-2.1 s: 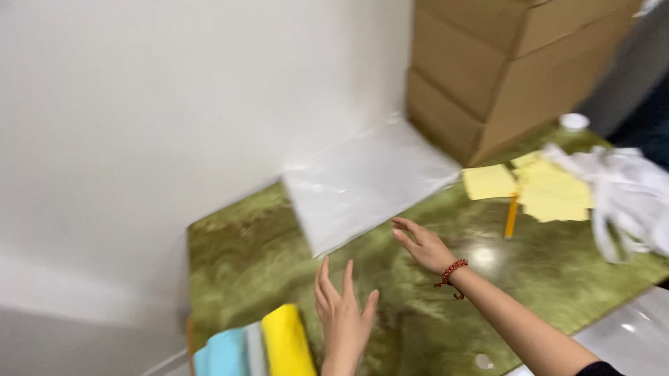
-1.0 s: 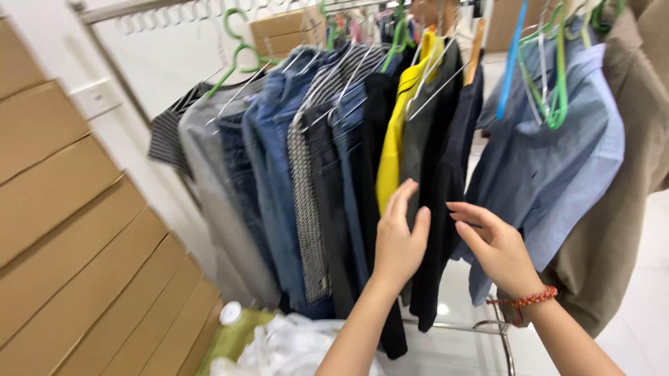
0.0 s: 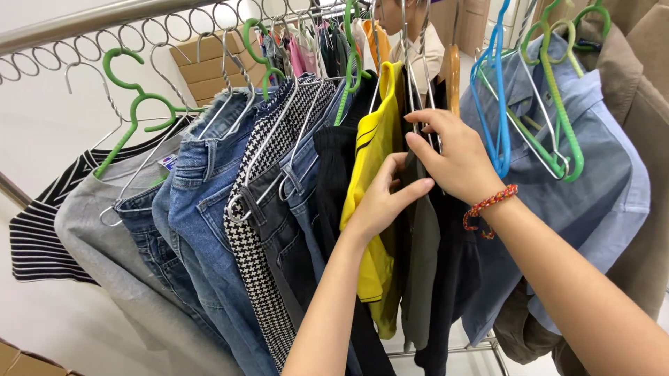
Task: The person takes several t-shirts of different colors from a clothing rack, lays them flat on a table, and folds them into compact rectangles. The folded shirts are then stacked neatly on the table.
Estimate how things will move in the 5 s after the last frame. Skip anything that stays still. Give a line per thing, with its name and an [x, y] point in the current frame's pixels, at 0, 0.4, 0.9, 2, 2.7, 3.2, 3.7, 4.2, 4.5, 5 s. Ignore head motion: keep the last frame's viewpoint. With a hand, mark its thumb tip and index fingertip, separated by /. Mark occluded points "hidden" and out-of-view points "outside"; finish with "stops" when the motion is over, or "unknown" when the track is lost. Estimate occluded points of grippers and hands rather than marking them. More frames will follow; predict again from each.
dark gray printed t-shirt: [422, 245] [418, 256] [432, 284] [514, 344] outside outside outside outside outside outside
left hand: [433, 187]/[423, 159] [412, 213]/[408, 213] [425, 211]/[412, 204] [460, 255]/[460, 263] outside outside outside outside outside outside
right hand: [408, 134]/[407, 117] [400, 143]/[401, 136] [439, 130]/[410, 148] [487, 280]/[500, 269] [577, 302]/[572, 307] [594, 292]/[588, 293] [592, 333]/[567, 339] [590, 350]/[593, 365] outside outside

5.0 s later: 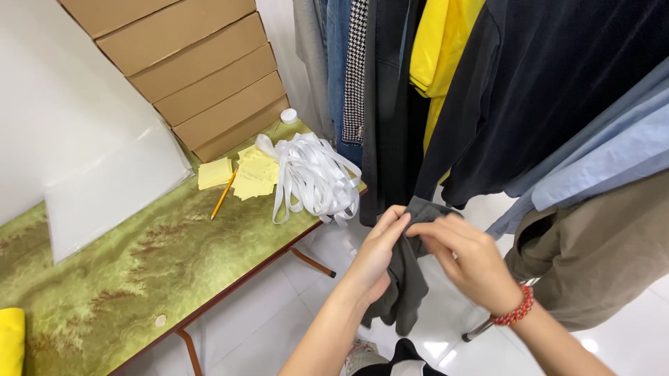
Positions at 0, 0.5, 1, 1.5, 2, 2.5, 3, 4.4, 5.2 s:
dark gray printed t-shirt: [408, 272] [426, 270] [423, 264] [421, 230] [454, 225] [480, 229] [485, 204] [310, 275] [104, 319]
left hand: [408, 215]/[411, 226] [416, 207]/[424, 212] [428, 196]/[437, 195] [365, 213]/[376, 210] [403, 223]/[402, 214] [399, 241]/[407, 227] [365, 223]/[365, 219] [209, 346]/[209, 338] outside
right hand: [426, 238]/[411, 232] [437, 210]/[441, 198] [440, 197]/[432, 183] [434, 164]/[438, 157] [458, 159]/[460, 145] [518, 157]/[527, 147] [556, 107]/[569, 96] [327, 192]/[325, 183] [80, 221]/[76, 212]

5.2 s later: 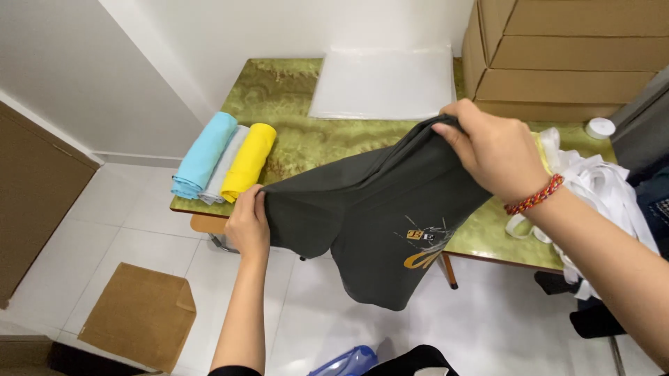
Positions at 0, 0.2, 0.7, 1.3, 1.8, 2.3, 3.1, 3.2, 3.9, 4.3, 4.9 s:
dark gray printed t-shirt: [382, 214] [380, 177] [382, 148] [387, 124] [386, 131] [390, 135] [387, 122] [386, 128] [389, 152] [388, 149] [397, 147]
left hand: [259, 191]/[260, 189] [262, 153]/[262, 150] [289, 126]/[287, 125] [320, 118]/[314, 126] [317, 137]/[303, 135] [318, 126]/[315, 137] [340, 136]/[337, 123] [360, 151]/[344, 136] [344, 157]/[345, 148] [340, 152]/[343, 141] [378, 99]/[372, 104]
right hand: [445, 129]/[447, 118] [440, 68]/[453, 62] [416, 40]/[429, 32] [408, 71]/[416, 73] [409, 83]/[412, 77] [335, 161]/[334, 153] [371, 119]/[366, 125] [380, 113]/[376, 111] [407, 149]/[422, 153] [416, 144]/[436, 137] [428, 95]/[437, 99]

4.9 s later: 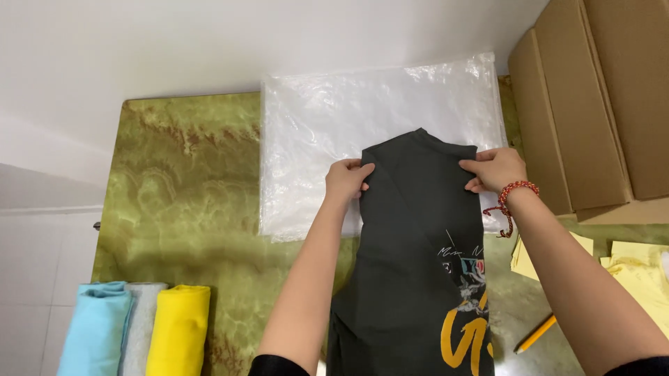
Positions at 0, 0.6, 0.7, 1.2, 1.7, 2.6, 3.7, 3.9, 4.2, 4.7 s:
dark gray printed t-shirt: [418, 261] [419, 263] [420, 273] [420, 272] [417, 283] [415, 312] outside outside outside [409, 361]
left hand: [372, 166]/[360, 165] [365, 171]/[371, 167] [360, 185]/[373, 180] [384, 185]/[382, 166] [373, 219]/[377, 212] [361, 266]/[373, 251] [364, 344]/[369, 331] [366, 343]/[365, 331] [370, 352]/[363, 304] [354, 292]/[369, 269]
right hand: [463, 165]/[475, 162] [478, 184]/[486, 176] [496, 193]/[485, 192] [461, 192]/[461, 176] [483, 228]/[479, 218] [477, 269]/[470, 255] [460, 348]/[469, 331] [461, 327]/[472, 302] [453, 329]/[453, 300] [465, 291]/[457, 269]

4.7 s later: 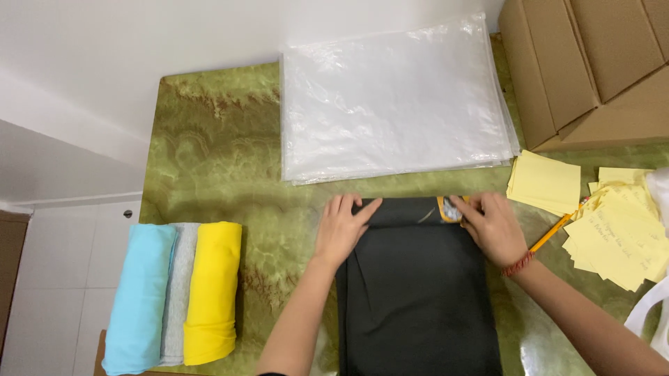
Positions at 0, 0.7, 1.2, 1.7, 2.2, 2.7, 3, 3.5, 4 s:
dark gray printed t-shirt: [415, 280] [415, 294] [414, 311] [420, 299] [409, 299] [421, 274] [420, 268] [422, 281] [405, 272]
left hand: [364, 226]/[377, 200] [368, 253]/[368, 221] [369, 281]/[372, 268] [380, 263]/[370, 226] [365, 290]/[372, 273] [381, 266]/[374, 232] [390, 309]/[395, 282] [399, 302]/[394, 251] [406, 304]/[389, 258]
right hand: [464, 220]/[455, 199] [457, 240]/[451, 223] [465, 284]/[466, 271] [455, 244]/[453, 220] [471, 284]/[466, 273] [466, 235]/[466, 224] [489, 286]/[475, 272] [463, 274]/[454, 241] [454, 286]/[442, 235]

